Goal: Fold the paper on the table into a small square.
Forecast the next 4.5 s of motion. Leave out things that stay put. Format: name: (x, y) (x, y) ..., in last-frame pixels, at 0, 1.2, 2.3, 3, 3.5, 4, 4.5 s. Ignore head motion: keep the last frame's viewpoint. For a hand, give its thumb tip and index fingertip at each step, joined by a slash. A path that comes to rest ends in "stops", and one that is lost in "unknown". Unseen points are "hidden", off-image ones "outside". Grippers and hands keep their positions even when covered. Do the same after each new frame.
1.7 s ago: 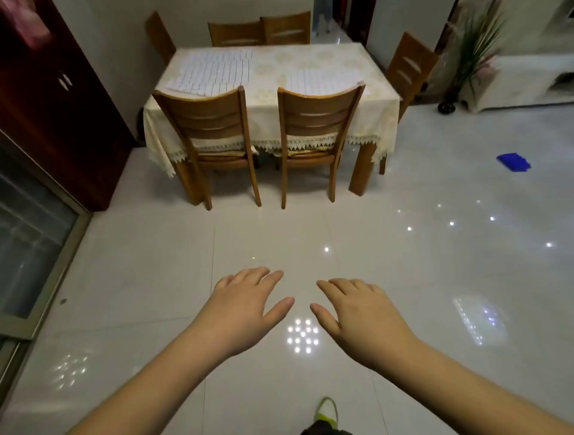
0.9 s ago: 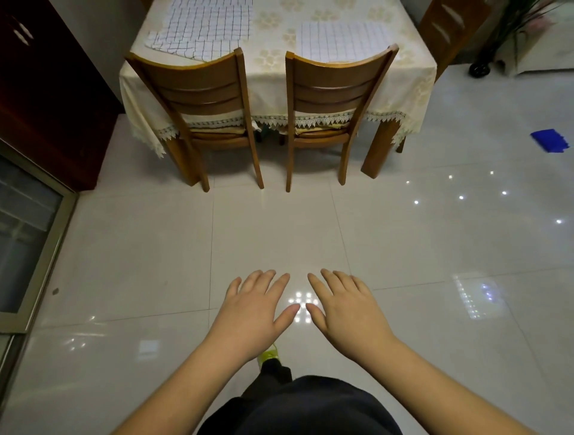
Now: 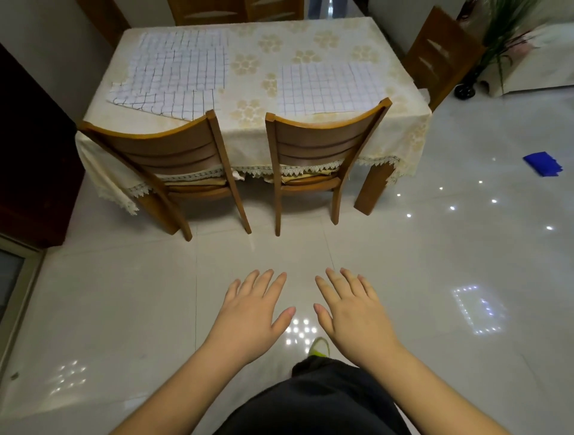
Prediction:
white grid-patterned paper sheet: (329, 87) (329, 87) (331, 80) (330, 100) (304, 99) (293, 102) (294, 103)
left hand: (294, 304)/(284, 266) (279, 133)/(276, 129) (310, 94)/(307, 90) (308, 88)/(309, 81) (292, 99)/(284, 97) (282, 92)/(277, 88) (276, 95)/(268, 86)
right hand: (320, 304)/(325, 287) (299, 141)/(304, 137) (328, 90)/(327, 84) (325, 95)/(331, 91) (311, 85)/(316, 79) (298, 86)/(298, 85) (318, 91)/(323, 82)

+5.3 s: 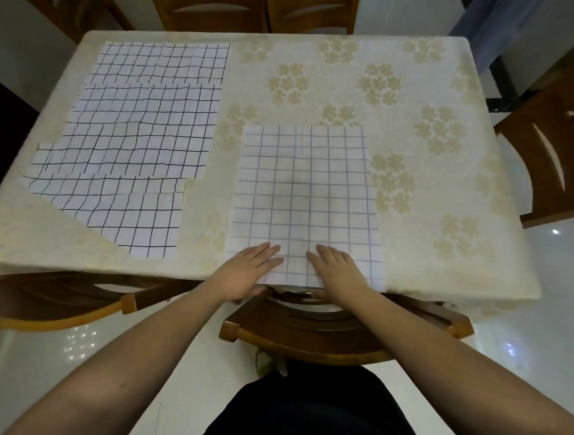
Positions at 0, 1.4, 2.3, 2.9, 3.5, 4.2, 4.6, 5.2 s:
white grid-patterned paper sheet: (304, 202) (287, 217) (297, 204) (294, 204) (297, 203) (295, 204) (289, 204) (287, 206)
left hand: (267, 284)/(281, 255) (240, 191)/(242, 194) (269, 159)/(274, 147) (280, 208)/(279, 187) (263, 209)/(258, 186) (259, 215)/(253, 195) (227, 215)/(218, 202) (218, 228)/(213, 223)
right hand: (312, 289)/(309, 247) (339, 214)/(335, 207) (330, 183)/(324, 176) (290, 200)/(297, 181) (324, 191)/(334, 171) (333, 222)/(346, 201) (301, 236)/(308, 213) (285, 251)/(290, 238)

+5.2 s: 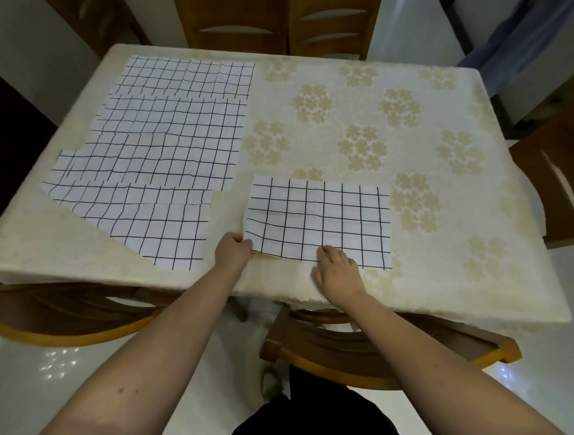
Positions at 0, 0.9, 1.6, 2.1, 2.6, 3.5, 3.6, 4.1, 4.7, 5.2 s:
white grid-patterned paper sheet: (318, 222) (351, 215) (359, 221) (353, 225) (356, 225) (356, 226) (356, 227) (357, 223) (354, 224) (349, 213)
left hand: (249, 241)/(241, 237) (348, 234)/(339, 189) (342, 223)/(343, 214) (321, 216)/(312, 217) (321, 216)/(316, 217) (322, 215)/(317, 212) (321, 221)/(317, 212) (329, 238)/(331, 229) (310, 254)/(323, 238) (316, 228)/(313, 229)
right hand: (317, 267)/(320, 253) (360, 245)/(345, 238) (387, 211)/(388, 207) (385, 233)/(389, 219) (342, 238)/(342, 221) (379, 241)/(381, 225) (380, 242)/(382, 222) (356, 274)/(350, 247) (377, 252)/(370, 244) (368, 218)/(367, 191)

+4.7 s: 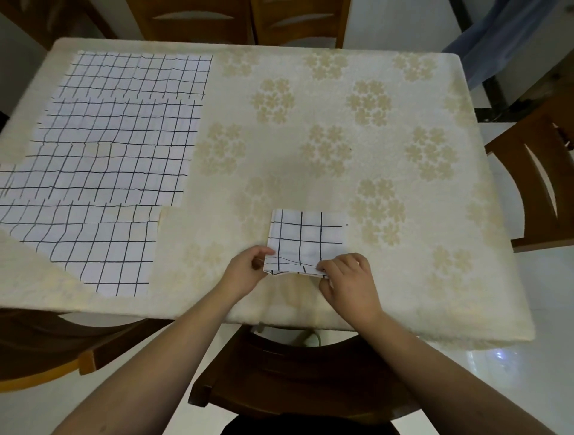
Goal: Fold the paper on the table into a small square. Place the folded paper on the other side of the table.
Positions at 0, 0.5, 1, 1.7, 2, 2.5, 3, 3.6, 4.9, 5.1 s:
white grid-patterned paper sheet: (306, 243) (303, 230) (305, 232) (308, 232) (310, 230) (308, 231) (297, 254) (267, 348) outside outside
left hand: (261, 275)/(275, 258) (270, 246)/(266, 247) (270, 228)/(266, 229) (279, 228)/(274, 227) (279, 225)/(277, 222) (275, 227)/(283, 221) (256, 237)/(260, 243) (212, 317)/(219, 320) outside outside
right hand: (327, 276)/(321, 266) (322, 235)/(320, 207) (301, 254)/(305, 231) (335, 242)/(340, 221) (342, 236)/(356, 219) (333, 227)/(346, 234) (331, 246)/(326, 246) (321, 345)/(315, 343) outside outside

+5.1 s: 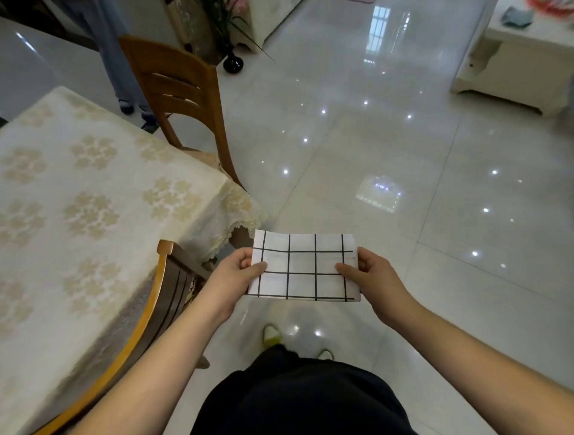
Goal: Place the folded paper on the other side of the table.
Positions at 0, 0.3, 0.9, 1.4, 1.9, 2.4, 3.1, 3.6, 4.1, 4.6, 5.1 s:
white grid-patterned paper sheet: (304, 266) (294, 224) (292, 145) (319, 82) (290, 46) (257, 14) outside outside outside outside outside
left hand: (265, 266)/(266, 258) (258, 226)/(261, 216) (258, 140)/(259, 138) (287, 83)/(289, 84) (262, 48)/(262, 46) (230, 19)/(227, 16) outside outside outside/(119, 0) outside (69, 4)/(64, 5)
right hand: (338, 265)/(335, 253) (326, 220)/(324, 211) (324, 141)/(321, 135) (346, 74)/(344, 68) (315, 38)/(312, 33) (280, 3)/outside outside outside outside outside outside

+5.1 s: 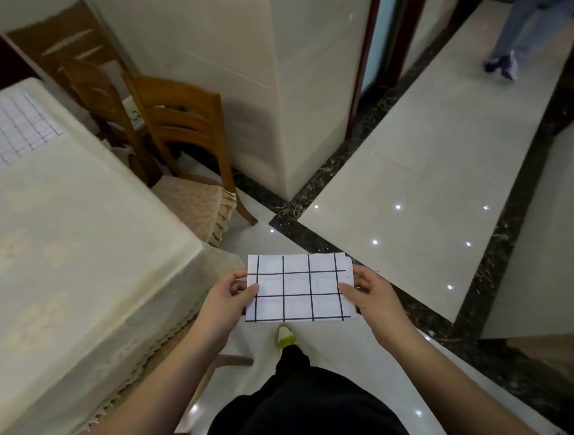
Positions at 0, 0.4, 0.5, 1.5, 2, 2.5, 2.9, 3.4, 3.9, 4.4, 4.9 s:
white grid-patterned paper sheet: (300, 287) (248, 220) (239, 209) (182, 169) (152, 204) (137, 223) (133, 227) (139, 232) (139, 233) (135, 229) (135, 229)
left hand: (256, 284)/(257, 274) (212, 225)/(210, 218) (204, 215)/(202, 208) (163, 199)/(160, 197) (147, 238)/(145, 239) (146, 250)/(147, 253) (144, 251)/(137, 265) (149, 239)/(139, 255) (159, 238)/(143, 271) (121, 242)/(107, 268) (133, 222)/(137, 264)
right hand: (341, 285)/(341, 268) (282, 212)/(279, 199) (272, 201)/(269, 189) (196, 152)/(188, 148) (155, 184)/(147, 184) (132, 209)/(126, 209) (124, 213)/(111, 217) (143, 234)/(135, 248) (134, 223)/(116, 231) (119, 218)/(97, 231) (121, 222)/(104, 240)

